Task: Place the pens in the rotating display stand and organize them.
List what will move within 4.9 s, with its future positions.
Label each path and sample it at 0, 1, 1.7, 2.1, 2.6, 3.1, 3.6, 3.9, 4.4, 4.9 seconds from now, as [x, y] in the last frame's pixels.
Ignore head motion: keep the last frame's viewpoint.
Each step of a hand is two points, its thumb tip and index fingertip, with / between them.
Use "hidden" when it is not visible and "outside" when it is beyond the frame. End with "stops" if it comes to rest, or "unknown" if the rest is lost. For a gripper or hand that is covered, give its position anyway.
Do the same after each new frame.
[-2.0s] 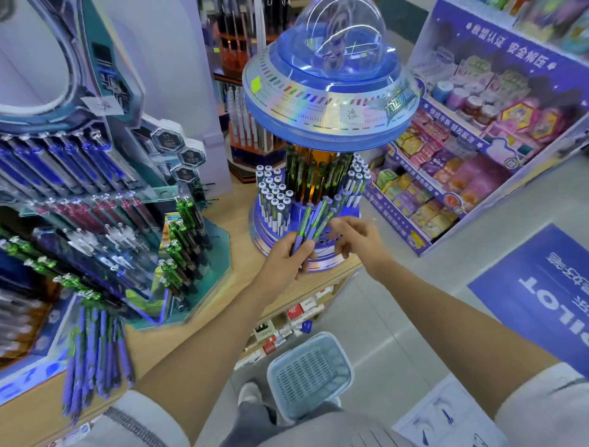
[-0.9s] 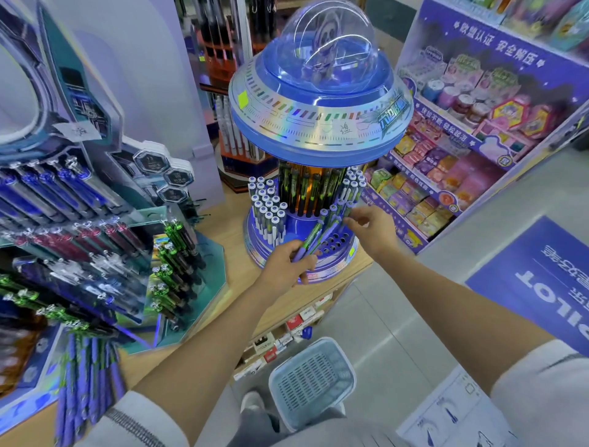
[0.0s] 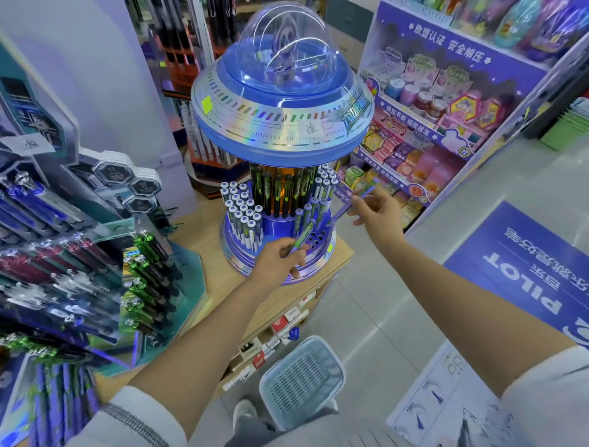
bunch of purple and green pens: [302, 238] [302, 239] [333, 224] [333, 217] hidden hidden hidden hidden hidden hidden
left hand: [301, 251]/[305, 251] [301, 254]/[303, 257] [301, 254]/[298, 239] [297, 255]/[300, 245] [292, 260]/[296, 248] [264, 284]/[271, 275] outside outside [61, 429]/[61, 435] [61, 422]/[60, 430]
right hand: [355, 198]/[358, 200] [328, 221]/[334, 225] [358, 206]/[367, 208] [336, 213]/[346, 213] [322, 223]/[330, 224] [295, 265]/[294, 270] [143, 409]/[144, 411] [63, 412]/[76, 419] [68, 415]/[80, 422] [58, 421]/[77, 404]

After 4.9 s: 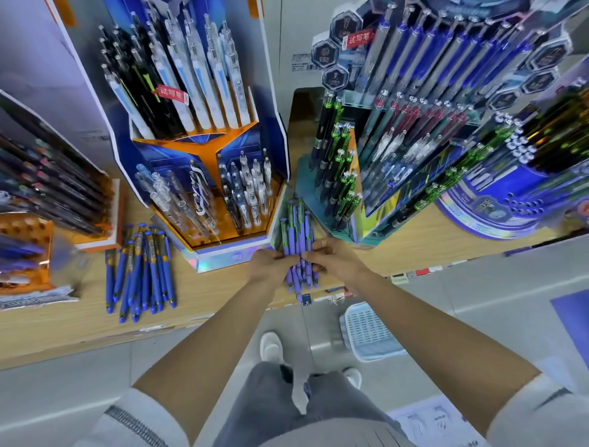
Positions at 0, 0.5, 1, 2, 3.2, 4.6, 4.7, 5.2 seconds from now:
bunch of purple and green pens: [297, 241] [298, 244] [297, 245] [296, 244] [475, 243] [523, 192] [522, 192] [531, 189]
left hand: [299, 257]/[295, 262] [296, 260]/[296, 263] [289, 257]/[294, 259] [290, 249]/[294, 249] [468, 261]/[469, 266] [503, 209]/[508, 212] [501, 208]/[506, 212] [510, 208]/[515, 211]
right hand: [302, 255]/[310, 250] [295, 254]/[305, 256] [296, 256]/[302, 259] [295, 258]/[300, 256] [504, 252]/[515, 257] [571, 191]/[570, 196] [569, 190]/[562, 196] [559, 185]/[541, 202]

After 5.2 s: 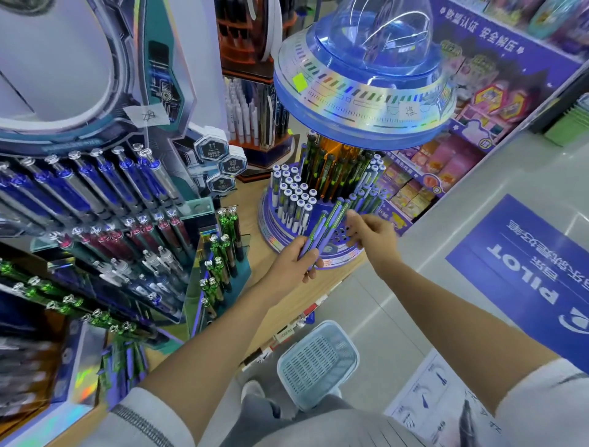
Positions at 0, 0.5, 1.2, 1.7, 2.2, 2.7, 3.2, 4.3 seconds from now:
bunch of purple and green pens: [325, 227] [325, 225] [325, 225] [325, 227] [340, 231] [321, 233] [324, 234] [338, 238]
left hand: [315, 250]/[319, 252] [319, 246]/[324, 248] [320, 244]/[328, 246] [320, 246]/[329, 246] [336, 250]/[344, 250] [327, 247]/[328, 247] [320, 245]/[319, 246] [340, 244]/[339, 240]
right hand: [347, 214]/[345, 229] [386, 203]/[386, 215] [376, 210]/[380, 221] [367, 215]/[381, 215] [348, 235]/[351, 236] [374, 211]/[380, 213] [371, 215]/[380, 216] [347, 227]/[348, 237]

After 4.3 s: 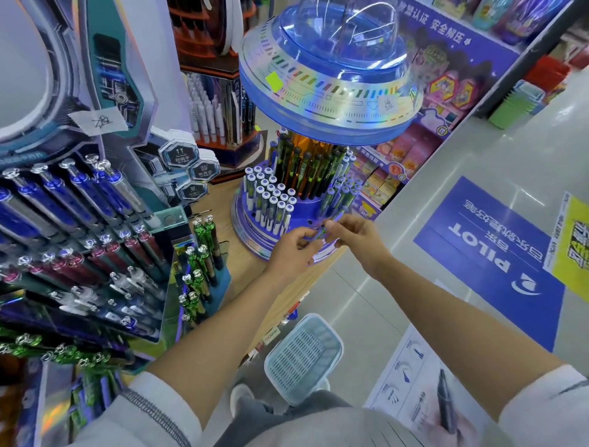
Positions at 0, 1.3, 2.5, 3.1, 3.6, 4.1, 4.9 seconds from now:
bunch of purple and green pens: [97, 394] [97, 394] [97, 394] [113, 408] [108, 420] outside [297, 306]
left hand: [320, 241]/[319, 236] [306, 257]/[307, 229] outside [106, 446]/[111, 432] [71, 435]/outside outside [308, 314]/[305, 317]
right hand: [326, 224]/[328, 233] [345, 213]/[356, 208] [113, 420]/[134, 414] [116, 425]/[117, 431] [107, 432]/[111, 436] outside [316, 289]/[317, 298]

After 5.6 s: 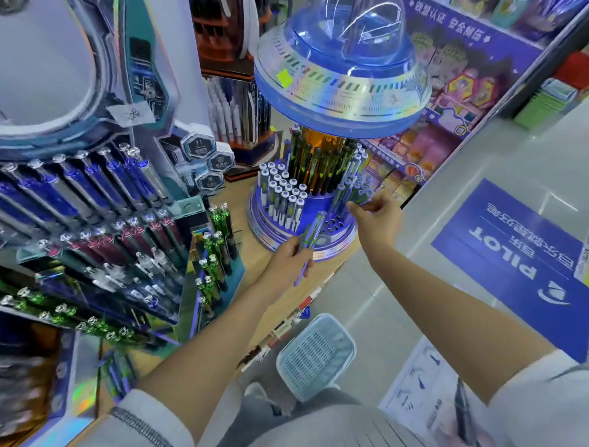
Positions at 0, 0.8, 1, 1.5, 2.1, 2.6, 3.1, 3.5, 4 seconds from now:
left hand: [310, 250]/[312, 253] [305, 248]/[307, 251] [302, 248]/[304, 250] [305, 248]/[308, 248] [315, 240]/[322, 241] [314, 239]/[322, 241] [325, 245]/[332, 249] [318, 243]/[324, 248] [315, 243]/[322, 249]
right hand: [349, 203]/[365, 207] [344, 205]/[349, 213] [343, 203]/[351, 208] [345, 207]/[342, 215] [369, 195]/[372, 203] [351, 207]/[361, 207] [320, 235]/[322, 249] [378, 194]/[371, 201] [351, 208]/[359, 207]

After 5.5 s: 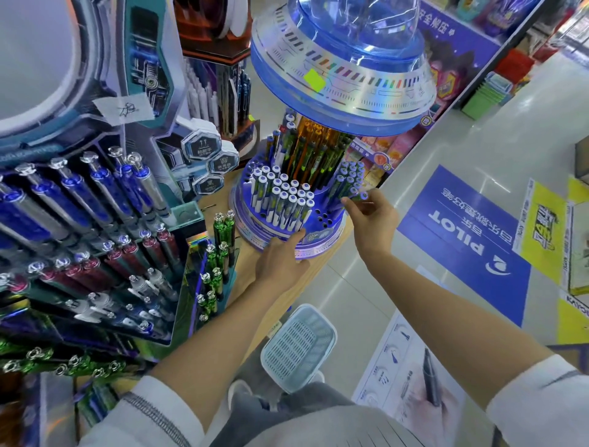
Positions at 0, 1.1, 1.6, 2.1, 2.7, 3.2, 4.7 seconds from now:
small bunch of purple and green pens: [96, 404] [96, 404] [96, 404] [96, 404] [96, 404] [96, 404] [148, 430]
left hand: [306, 256]/[300, 226] [307, 253]/[303, 225] [306, 251]/[302, 224] [306, 251]/[301, 224] [288, 307]/[287, 294] outside outside
right hand: [344, 198]/[357, 207] [343, 190]/[352, 199] [342, 184]/[348, 179] [344, 186]/[350, 185] [322, 271]/[321, 275] [197, 422]/[194, 427] outside

